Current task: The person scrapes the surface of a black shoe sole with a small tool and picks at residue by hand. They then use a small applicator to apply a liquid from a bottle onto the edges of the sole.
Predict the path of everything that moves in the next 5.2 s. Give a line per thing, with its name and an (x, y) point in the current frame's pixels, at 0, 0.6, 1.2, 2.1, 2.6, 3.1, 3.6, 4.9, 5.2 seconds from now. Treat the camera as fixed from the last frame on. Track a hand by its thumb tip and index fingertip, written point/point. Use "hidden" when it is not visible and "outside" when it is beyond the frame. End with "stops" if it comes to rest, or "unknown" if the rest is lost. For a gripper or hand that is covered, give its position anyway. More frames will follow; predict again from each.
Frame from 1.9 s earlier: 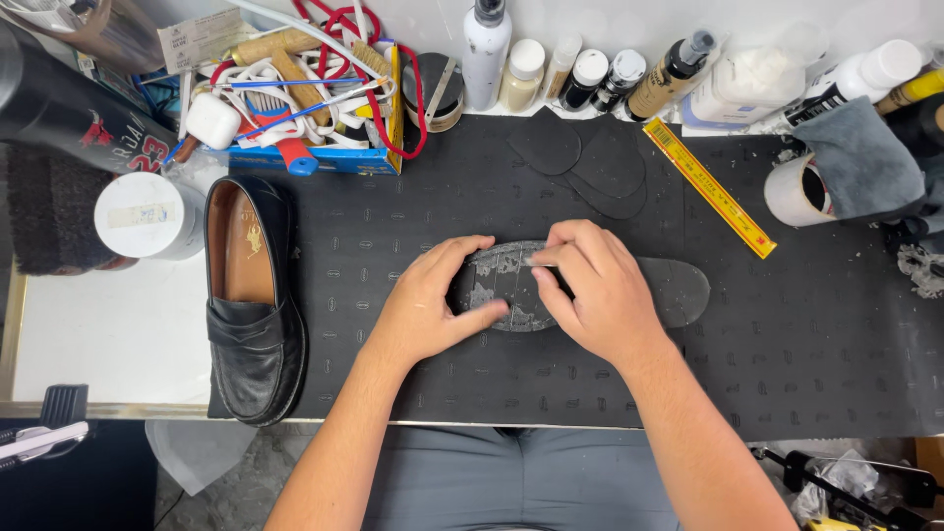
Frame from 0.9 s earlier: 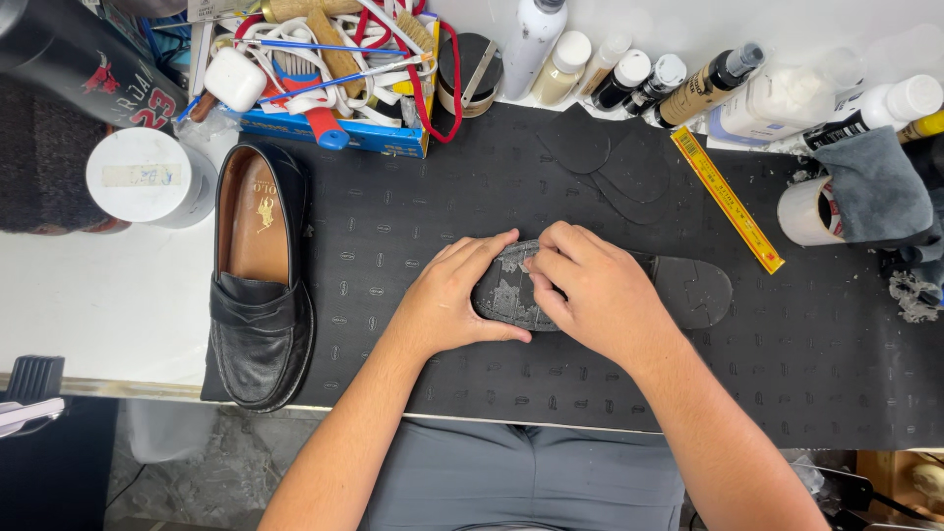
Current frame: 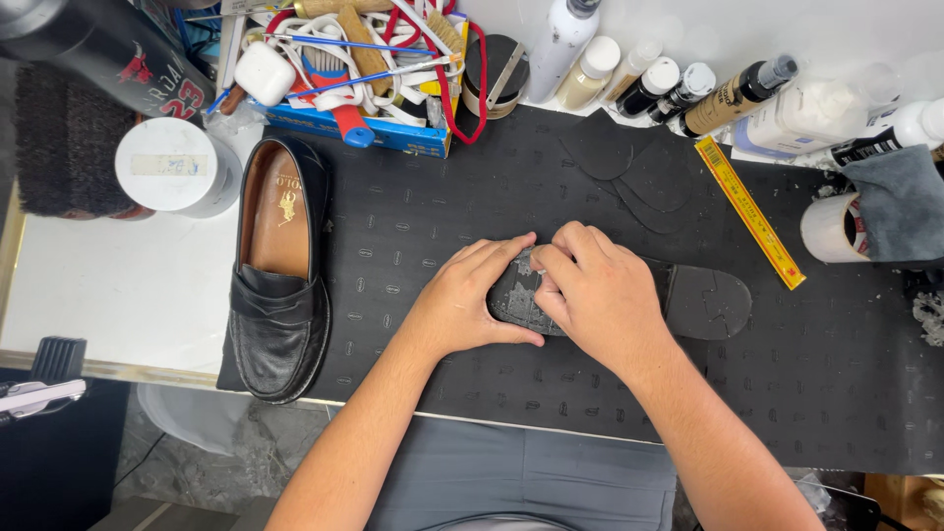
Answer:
small white-handled craft knife: (543, 268) (547, 267) (622, 258) (622, 253) (619, 253) stops
left hand: (539, 348)/(531, 236) (540, 348)/(532, 234) (529, 287)/(526, 245) (533, 270)/(532, 248) (528, 266)/(522, 260) (535, 274)/(528, 262) (528, 263)/(523, 255) (532, 273)/(525, 270) (532, 269)/(529, 250)
right hand: (543, 287)/(539, 267) (540, 281)/(543, 260) (597, 255)/(601, 243) stops

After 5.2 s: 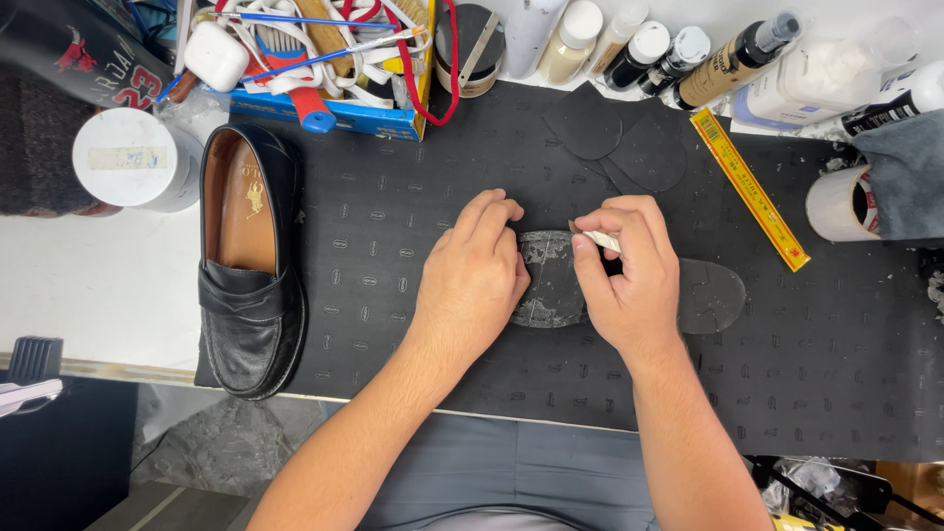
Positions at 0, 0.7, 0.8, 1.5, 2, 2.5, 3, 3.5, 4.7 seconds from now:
small white-handled craft knife: (599, 239) (596, 238) (596, 239) (596, 239) (596, 240) (595, 240) (599, 242) (541, 266) (532, 262)
left hand: (513, 258)/(509, 239) (484, 238)/(474, 226) (494, 251)/(483, 231) (513, 260)/(513, 239) (510, 253)/(506, 236) (496, 249)/(492, 225) (509, 279)/(497, 231) (517, 339)/(511, 229) (513, 339)/(508, 228)
right hand: (580, 238)/(584, 226) (578, 238)/(583, 225) (578, 238)/(584, 225) (579, 239)/(583, 225) (577, 238)/(582, 225) (577, 240)/(582, 226) (577, 244)/(582, 230) (543, 279)/(538, 263) (538, 278)/(521, 257)

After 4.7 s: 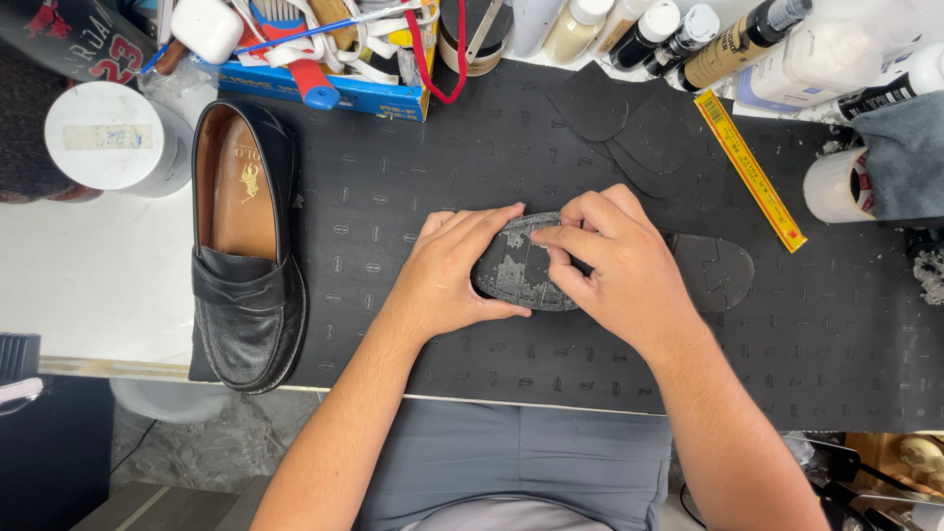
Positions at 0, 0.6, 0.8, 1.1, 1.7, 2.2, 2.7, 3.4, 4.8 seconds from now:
small white-handled craft knife: (549, 243) (548, 244) (551, 240) (604, 226) (641, 216) (648, 211) (642, 217) (641, 224) (644, 232)
left hand: (527, 323)/(523, 209) (528, 323)/(524, 208) (530, 324)/(523, 208) (533, 272)/(523, 225) (541, 240)/(531, 223) (535, 240)/(531, 202) (510, 227)/(504, 219) (542, 232)/(529, 223) (527, 255)/(509, 225)
right hand: (554, 259)/(537, 238) (551, 251)/(540, 236) (552, 243)/(542, 227) (580, 226)/(580, 210) (618, 214)/(634, 197) (629, 215)/(647, 201) (623, 219)/(639, 206) (624, 219)/(639, 208) (625, 227)/(650, 217)

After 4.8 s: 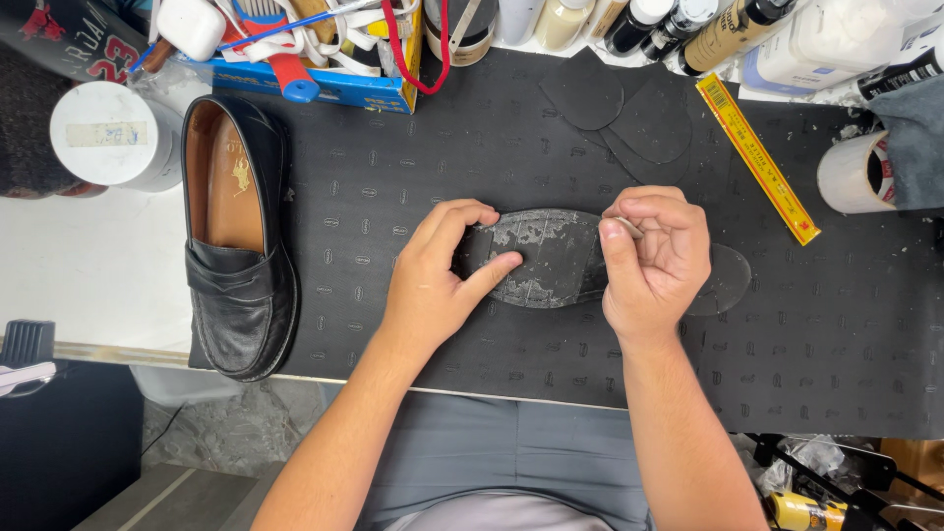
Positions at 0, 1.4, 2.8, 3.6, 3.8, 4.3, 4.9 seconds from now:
small white-handled craft knife: (627, 226) (598, 239) (605, 233) (622, 237) (618, 235) (621, 238) (616, 227)
left hand: (508, 250)/(489, 220) (534, 295)/(509, 216) stops
right hand: (608, 221)/(632, 210) (598, 254)/(598, 232) (589, 238)/(582, 221) (585, 251)/(574, 228) (587, 247)/(581, 228) (587, 248)/(578, 232) (598, 233)/(596, 215)

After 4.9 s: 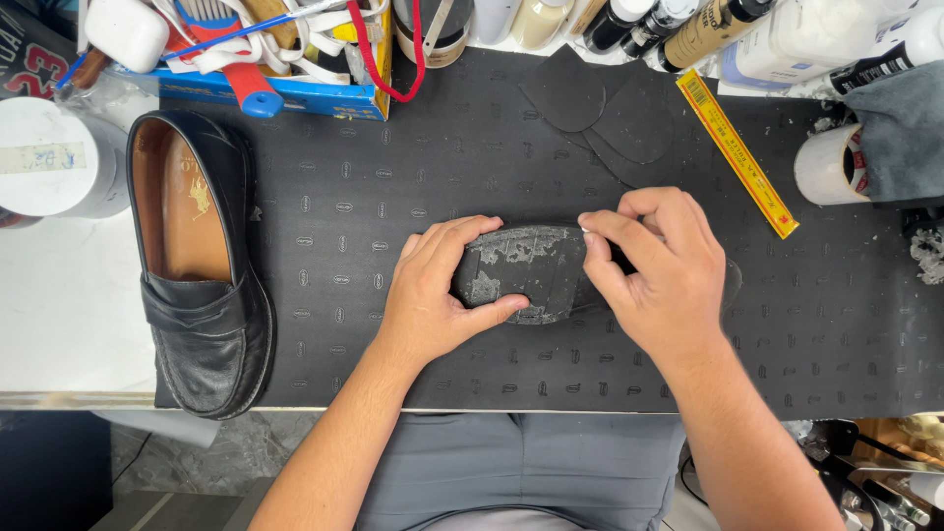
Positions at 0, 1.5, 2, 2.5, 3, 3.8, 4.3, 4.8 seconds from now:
small white-handled craft knife: (608, 233) (680, 236) (650, 241) (646, 234) (647, 235) (665, 230) (669, 233) (669, 238)
left hand: (525, 307)/(495, 223) (562, 238)/(560, 211) (571, 239)/(564, 222) outside outside (490, 250)/(486, 241) (487, 246)/(482, 229) (484, 237)/(476, 229)
right hand: (590, 239)/(588, 221) (672, 233)/(672, 224) (631, 232)/(639, 217) (628, 227)/(634, 215) (630, 224)/(633, 212) (649, 221)/(651, 207) (650, 225)/(657, 211) (650, 228)/(656, 216)

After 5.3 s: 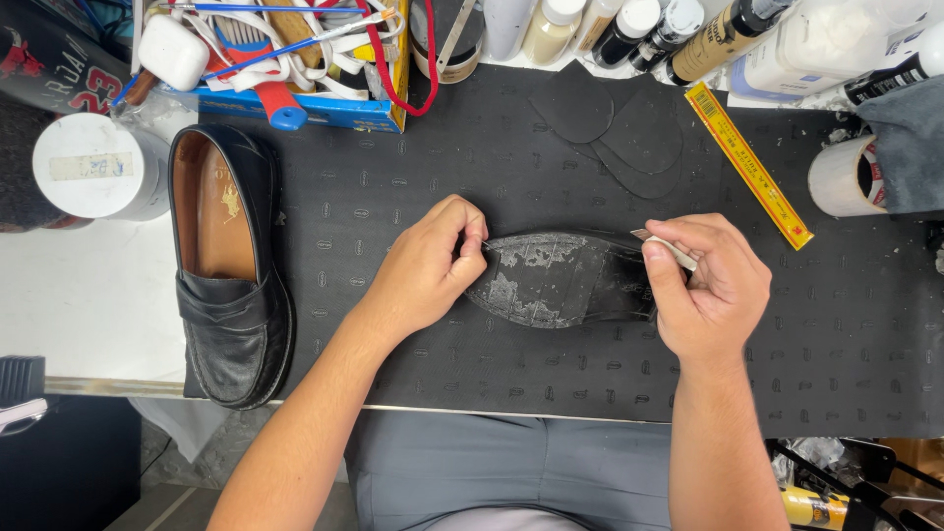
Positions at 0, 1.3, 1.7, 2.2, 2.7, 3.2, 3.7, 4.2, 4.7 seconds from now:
black loafer with worn, patchy sole: (605, 280) (605, 281) (607, 278) (615, 271) (581, 270) (537, 291) (507, 289) (499, 273) (479, 237)
small white-handled craft knife: (668, 248) (666, 252) (671, 246) (739, 235) (725, 297) (675, 291) (641, 274) (652, 257) (638, 233)
left hand: (478, 244)/(469, 241) (470, 246)/(467, 248) (483, 274)/(489, 233) (534, 325)/(496, 220) (517, 284)/(480, 236) (608, 288)/(638, 183) (598, 269)/(609, 215) (557, 320)/(594, 199) (542, 289)/(582, 181)
right hand: (653, 240)/(657, 228) (652, 243)/(655, 235) (654, 237)/(657, 228) (728, 230)/(732, 236) (726, 293)/(729, 293) (659, 299)/(670, 266) (632, 286)/(628, 242) (654, 262)/(653, 255) (630, 232)/(626, 225)

